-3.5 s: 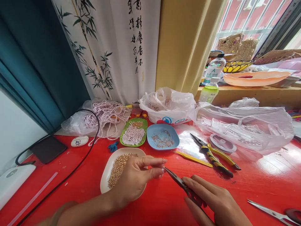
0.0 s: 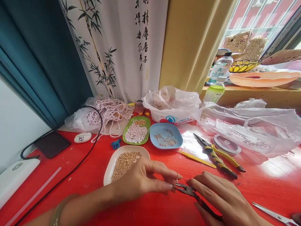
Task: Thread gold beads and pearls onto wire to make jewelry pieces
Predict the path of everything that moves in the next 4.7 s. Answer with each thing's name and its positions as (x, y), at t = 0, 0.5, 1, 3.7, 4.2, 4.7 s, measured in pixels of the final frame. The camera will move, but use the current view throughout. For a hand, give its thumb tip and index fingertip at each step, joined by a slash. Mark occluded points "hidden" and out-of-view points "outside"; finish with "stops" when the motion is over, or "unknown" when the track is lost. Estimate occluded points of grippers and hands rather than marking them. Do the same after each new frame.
black-handled needle-nose pliers: (196, 196) (197, 200) (197, 196) (192, 190) stops
pearl bracelet with gold chain: (174, 185) (176, 189) (175, 186) (169, 164) stops
left hand: (176, 187)/(182, 178) (178, 197)/(184, 184) (177, 192)/(181, 181) (170, 173)/(167, 168) (174, 177)/(166, 173) (171, 172)/(169, 168)
right hand: (203, 195)/(188, 186) (204, 197)/(188, 188) (204, 196)/(188, 185) (198, 194)/(181, 188) unknown

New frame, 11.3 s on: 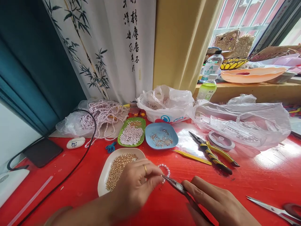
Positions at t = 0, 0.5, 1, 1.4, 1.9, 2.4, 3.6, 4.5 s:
pearl bracelet with gold chain: (164, 173) (164, 171) (165, 173) (170, 177) (176, 183) (172, 205) (164, 198) (167, 197)
left hand: (162, 176)/(164, 183) (162, 172)/(164, 177) (169, 181)/(168, 188) (170, 184)/(170, 187) (170, 181)/(168, 187) (179, 199)/(183, 182) (163, 198)/(174, 180) outside/(185, 201)

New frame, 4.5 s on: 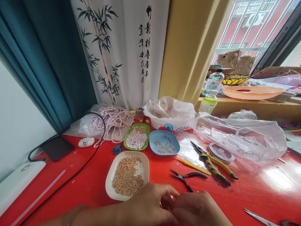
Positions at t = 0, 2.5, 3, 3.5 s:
pearl bracelet with gold chain: (167, 200) (153, 199) stops
right hand: (175, 213)/(175, 223) (164, 140)/(164, 142) (172, 151)/(173, 152) (170, 157)/(170, 157)

